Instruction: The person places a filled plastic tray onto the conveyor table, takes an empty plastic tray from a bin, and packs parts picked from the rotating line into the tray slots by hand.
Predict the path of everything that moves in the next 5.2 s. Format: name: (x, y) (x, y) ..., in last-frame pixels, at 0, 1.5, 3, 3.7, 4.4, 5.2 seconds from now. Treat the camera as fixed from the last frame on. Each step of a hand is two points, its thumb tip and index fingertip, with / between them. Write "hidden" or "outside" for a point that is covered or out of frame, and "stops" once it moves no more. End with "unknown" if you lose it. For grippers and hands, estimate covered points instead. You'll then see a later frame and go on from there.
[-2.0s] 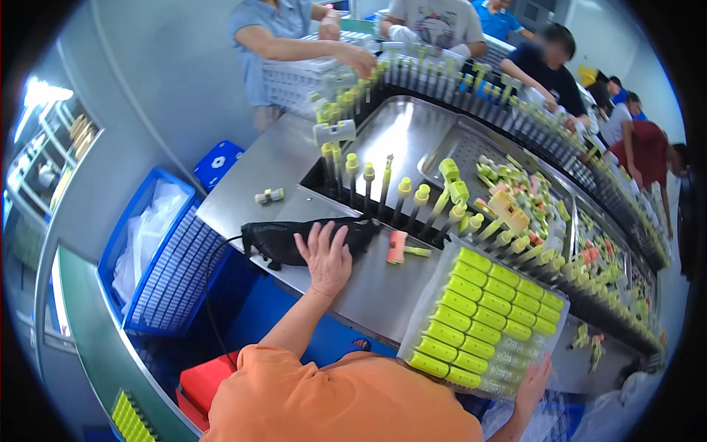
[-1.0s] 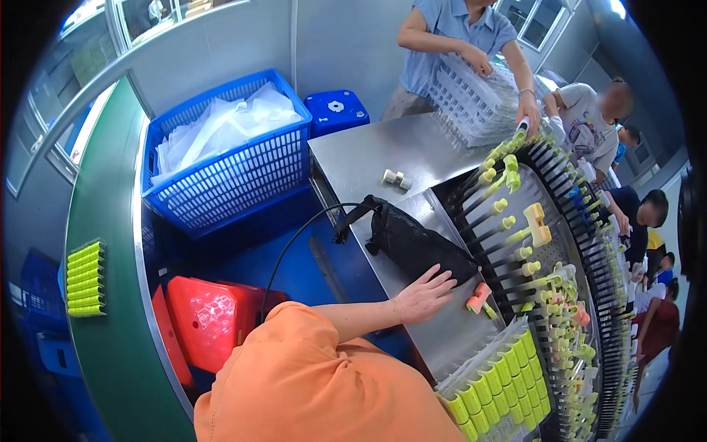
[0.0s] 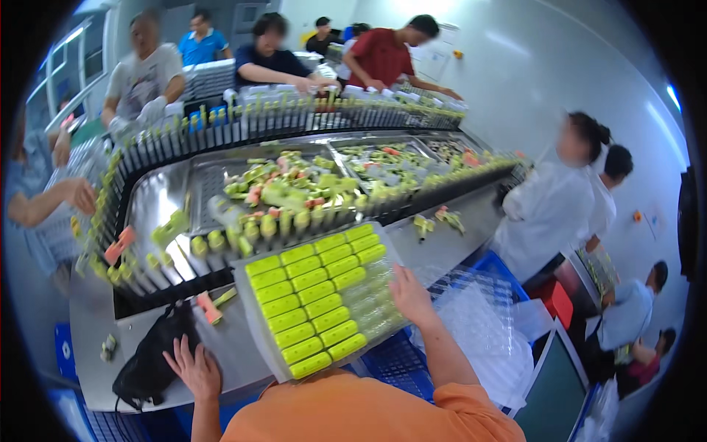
clear plastic tray of yellow parts: (323, 301) (327, 293) (357, 288) (357, 288) (357, 288) (331, 298)
left hand: (203, 357)/(199, 349) (210, 337)/(198, 319) (213, 331)/(203, 311) (209, 330)/(201, 309) (212, 332)/(203, 314) (214, 334)/(205, 314)
right hand: (393, 284)/(399, 266) (387, 284)/(398, 258) (437, 336)/(424, 223) (485, 323)/(467, 231) (490, 343)/(447, 256) (421, 298)/(418, 284)

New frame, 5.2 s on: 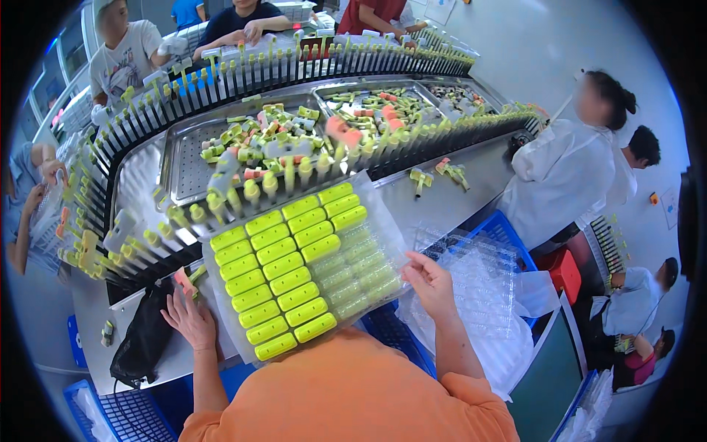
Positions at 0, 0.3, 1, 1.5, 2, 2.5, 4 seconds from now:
green and grey part on a stem: (420, 180) (420, 180) (420, 180) (420, 180) (419, 177) (384, 146) hidden
right hand: (406, 273)/(404, 255) (431, 250)/(433, 232) (466, 136)/(473, 131) (435, 120)/(439, 122) (412, 188)/(424, 190) (375, 151)/(374, 150) (425, 201)/(425, 195)

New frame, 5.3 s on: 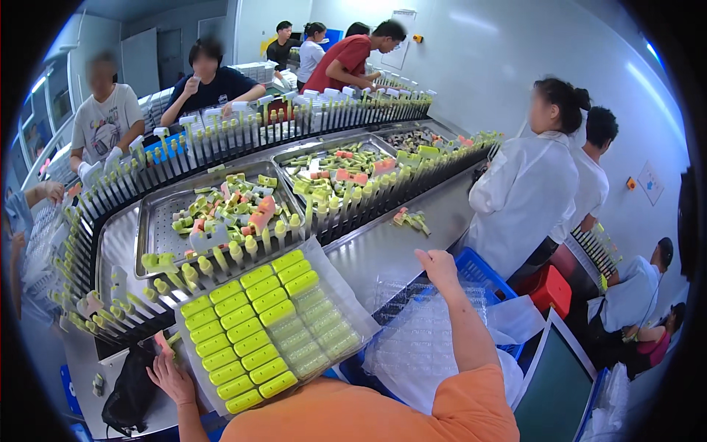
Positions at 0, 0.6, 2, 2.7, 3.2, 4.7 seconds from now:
yellow plastic shell: hidden (398, 162) (311, 295) stops
right hand: (419, 256)/(423, 261) (404, 172)/(410, 160) (329, 298)/(313, 284) (300, 312)/(309, 279) (300, 307)/(307, 276) (449, 213)/(438, 182)

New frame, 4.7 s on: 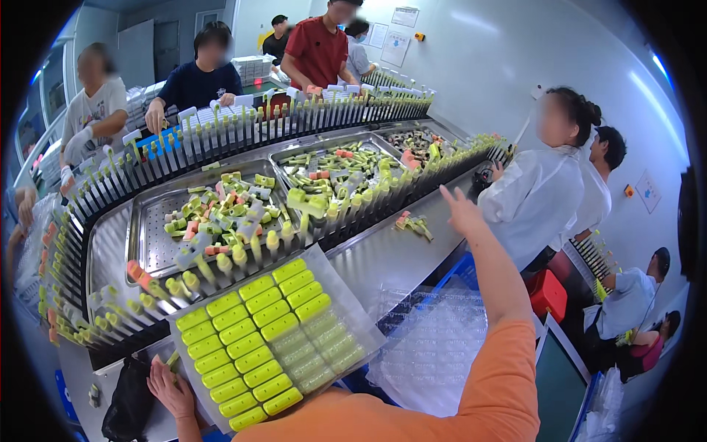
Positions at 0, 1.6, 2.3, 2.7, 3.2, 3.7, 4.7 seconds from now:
yellow plastic shell: hidden (349, 180) (275, 250) (284, 344) stops
right hand: (453, 220)/(443, 188) (354, 189)/(361, 175) (293, 266)/(279, 243) (303, 352)/(289, 333) (299, 351)/(296, 317) unknown

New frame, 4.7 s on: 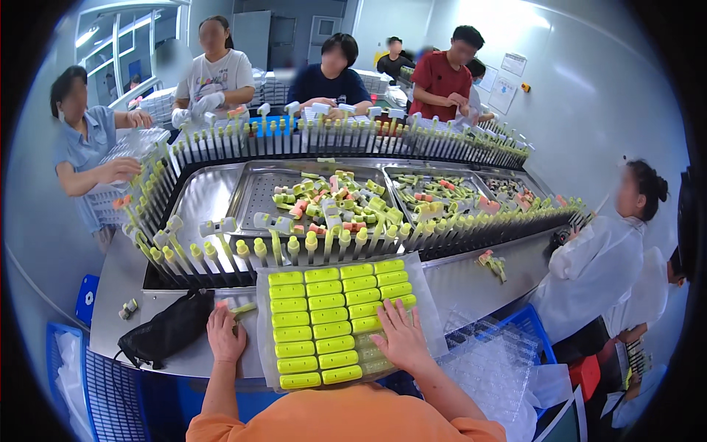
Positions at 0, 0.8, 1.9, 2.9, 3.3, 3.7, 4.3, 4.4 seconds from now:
left hand: (238, 327)/(233, 316) (240, 327)/(234, 316) (233, 327)/(229, 312) (229, 316)/(223, 304) (248, 303)/(243, 289) (215, 305)/(209, 288) (181, 322)/(169, 314) (182, 329)/(171, 320)
right hand: (372, 338)/(382, 310) (375, 338)/(384, 309) (369, 338)/(380, 308) (374, 338)/(382, 308) (380, 338)/(386, 309) (411, 317)/(419, 291) (484, 268)/(492, 254) (488, 255)/(496, 242)

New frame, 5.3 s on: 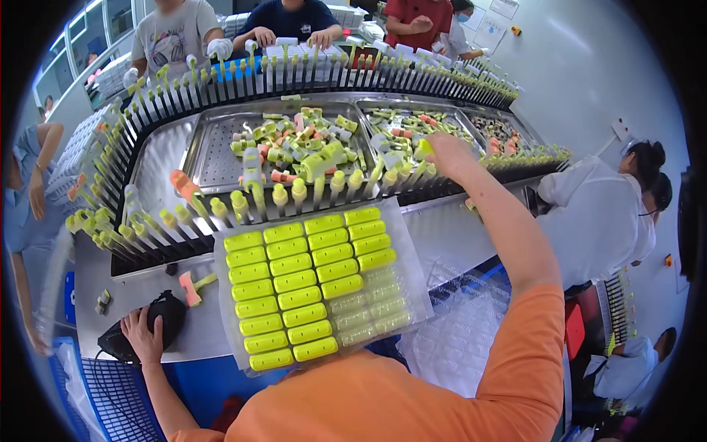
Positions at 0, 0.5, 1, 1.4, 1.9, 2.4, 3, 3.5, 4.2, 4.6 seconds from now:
clear plastic tray of yellow parts: (318, 285) (318, 285) (318, 285) (316, 286) (319, 282) (319, 278) (315, 284) (309, 286) (310, 279) (298, 295)
black drawstring pouch: (144, 327) (145, 324) (145, 326) (144, 329) (141, 330) (136, 334) (136, 318) stops
yellow plastic shell: (425, 148) (380, 277) stops
left hand: (159, 317)/(146, 307) (158, 315)/(145, 304) (155, 315)/(143, 304) (165, 307)/(152, 287) (227, 306)/(220, 288) (168, 315)/(152, 311) (156, 316)/(143, 306) (204, 309)/(197, 287) (204, 296)/(210, 282) (196, 304)/(208, 294)
right hand: (431, 163)/(431, 145) (393, 290)/(384, 268) (364, 301)/(372, 262) (405, 281)/(415, 253) (416, 282)/(405, 269) (421, 278)/(410, 267) (402, 285)/(399, 270) (415, 277)/(395, 272) (473, 242)/(480, 235) (479, 223)/(481, 218)

